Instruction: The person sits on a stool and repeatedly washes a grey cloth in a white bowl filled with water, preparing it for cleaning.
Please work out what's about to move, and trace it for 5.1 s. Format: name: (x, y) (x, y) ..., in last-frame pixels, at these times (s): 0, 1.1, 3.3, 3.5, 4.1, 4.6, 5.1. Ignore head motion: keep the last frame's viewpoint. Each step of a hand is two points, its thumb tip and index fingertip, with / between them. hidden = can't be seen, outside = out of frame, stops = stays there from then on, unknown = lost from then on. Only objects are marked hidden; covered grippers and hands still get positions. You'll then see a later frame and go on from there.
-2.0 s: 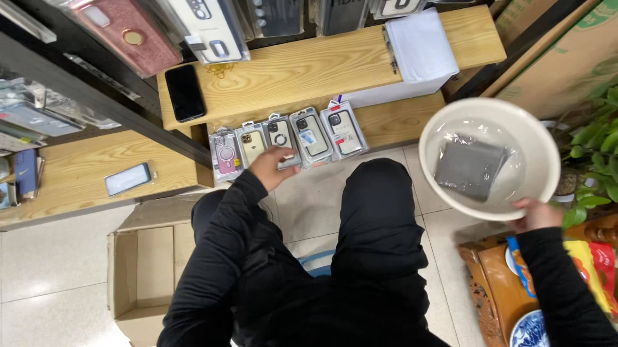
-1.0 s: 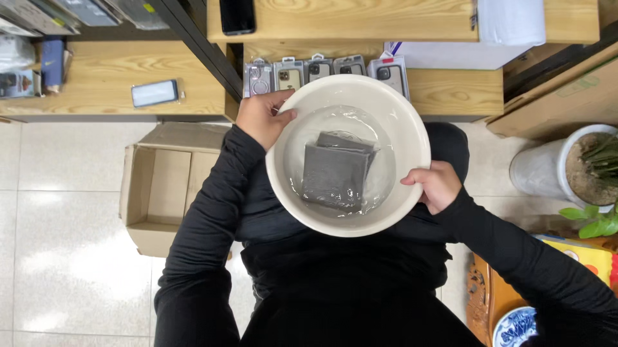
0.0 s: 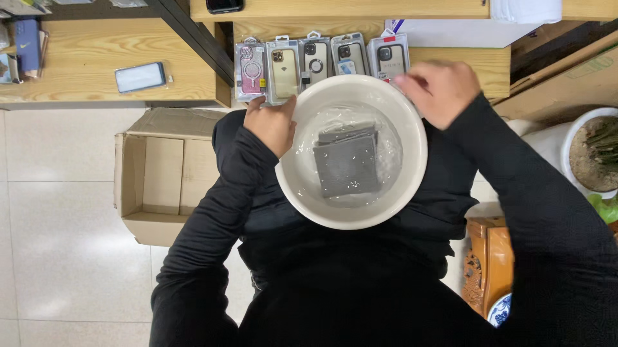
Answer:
right hand: (398, 81)/(413, 97) (351, 70)/(366, 84) outside outside (288, 328)/(301, 325) outside (272, 204)/(276, 201)

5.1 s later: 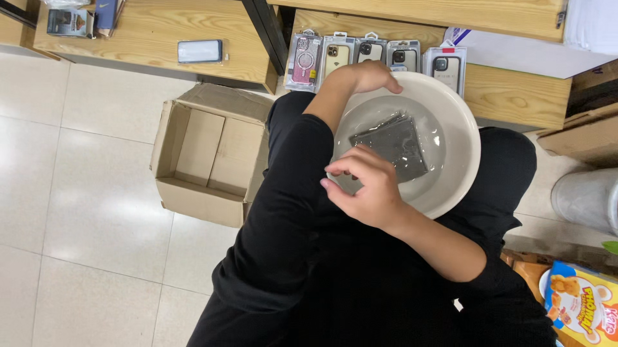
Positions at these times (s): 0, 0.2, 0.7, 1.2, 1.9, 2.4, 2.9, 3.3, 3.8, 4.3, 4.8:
grey cloth: (394, 147) (394, 147) (394, 147) (394, 147) (394, 147) (394, 147) (380, 153) (391, 155) (392, 156) (390, 151) (408, 140)
left hand: (408, 97)/(395, 84) (407, 98)/(395, 88) (409, 97)/(396, 86) (408, 99)/(395, 89) (401, 94)/(387, 83) (393, 104)/(386, 93) (372, 93)/(377, 83) (374, 140)/(374, 135) (376, 140)/(366, 137) (377, 131)/(369, 133) (408, 125)/(404, 141)
right hand: (323, 180)/(330, 177) (314, 175)/(320, 173) (315, 174)/(319, 175) (314, 176)/(321, 176) (585, 147)/(591, 142) (586, 139)/(574, 151) (395, 167)/(390, 150) (408, 169)/(398, 151) (415, 179)/(411, 176) (407, 134)/(409, 140) (416, 102)/(404, 112)

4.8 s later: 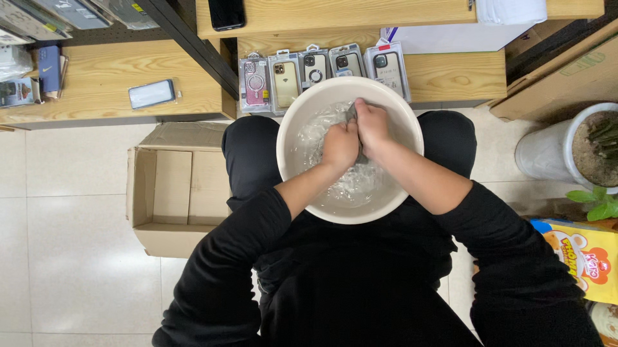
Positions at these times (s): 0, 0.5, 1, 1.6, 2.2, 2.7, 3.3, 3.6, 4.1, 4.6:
grey cloth: (356, 138) (349, 153) (341, 140) (344, 147) (352, 142) (342, 140) (353, 142) (353, 146) (340, 139) (346, 133)
left hand: (355, 123)/(357, 139) (338, 129)/(337, 139) (327, 130)/(320, 126) (319, 143)/(316, 138) (314, 115)/(310, 118) (318, 150)/(318, 138) (347, 121)/(353, 129) (348, 126)/(353, 135) (318, 149)/(318, 130) (340, 115)/(344, 115)
right hand: (357, 100)/(350, 111) (347, 133)/(356, 142) (350, 125)/(364, 130) (363, 144)/(368, 138) (367, 115)/(372, 112) (365, 144)/(363, 134) (353, 107)/(349, 117) (353, 107)/(348, 121) (361, 136)/(366, 123) (351, 110)/(351, 119)

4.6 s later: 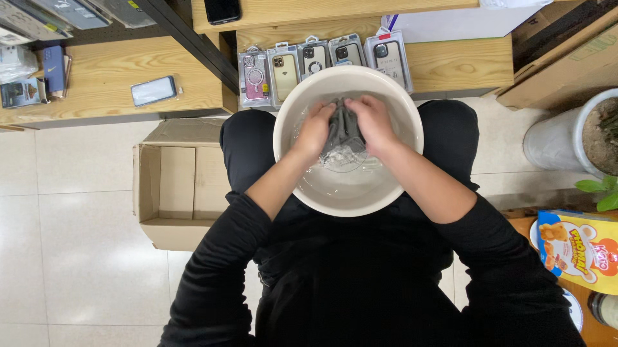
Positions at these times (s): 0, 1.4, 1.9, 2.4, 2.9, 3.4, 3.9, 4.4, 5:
grey cloth: (344, 128) (339, 147) (348, 146) (345, 151) (340, 142) (352, 140) (353, 140) (349, 149) (343, 138)
left hand: (337, 110)/(342, 110) (323, 118)/(323, 130) (340, 108)/(347, 116) (338, 108)/(343, 116) (317, 139)/(311, 122) (345, 107)/(355, 125) (350, 118)/(357, 132) (338, 112)/(344, 124) (334, 113)/(325, 124)
right hand: (348, 105)/(349, 114) (348, 125)/(362, 127) (346, 109)/(339, 125) (342, 115)/(340, 128) (354, 130)/(363, 129) (358, 99)/(351, 113) (354, 99)/(349, 110) (343, 112)/(336, 121) (348, 118)/(358, 124)

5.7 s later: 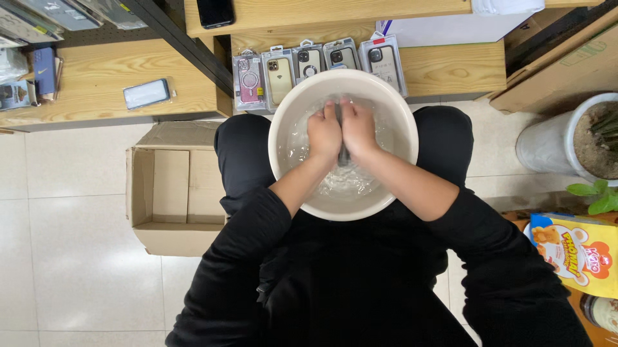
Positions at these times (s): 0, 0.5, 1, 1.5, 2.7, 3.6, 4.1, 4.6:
grey cloth: (342, 143) (340, 148) (334, 137) (336, 128) (339, 143) (341, 140) (343, 151) (345, 146)
left hand: (330, 105)/(339, 119) (327, 108)/(336, 121) (329, 117)/(315, 114) (321, 124)/(311, 113) (329, 118)/(319, 120) (311, 145)/(311, 117) (338, 134)/(326, 132) (336, 110)/(345, 120)
right hand: (343, 102)/(337, 113) (338, 117)/(330, 130) (338, 123)/(347, 117) (347, 124)/(353, 118) (339, 127)/(345, 140) (360, 129)/(363, 117) (352, 129)/(356, 130) (343, 102)/(335, 113)

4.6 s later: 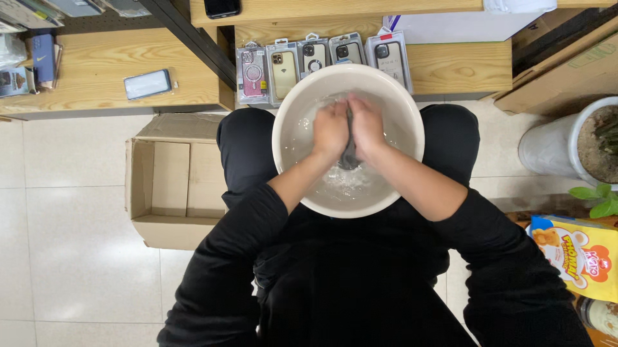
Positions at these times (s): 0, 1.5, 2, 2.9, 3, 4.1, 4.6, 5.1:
grey cloth: (350, 143) (344, 138) (351, 125) (337, 138) (337, 148) (353, 140) (347, 154) (349, 140)
left hand: (341, 105)/(350, 116) (330, 128)/(318, 117) (339, 102)/(333, 109) (334, 96)/(340, 106) (333, 92)/(338, 103) (333, 108)/(339, 103) (339, 140)/(341, 131) (342, 104)/(358, 101)
right hand: (349, 97)/(341, 108) (354, 137)/(364, 121) (360, 106)/(362, 105) (339, 111)/(333, 131) (338, 111)/(335, 135) (347, 120)/(351, 126) (350, 148)/(344, 134) (357, 120)/(360, 118)

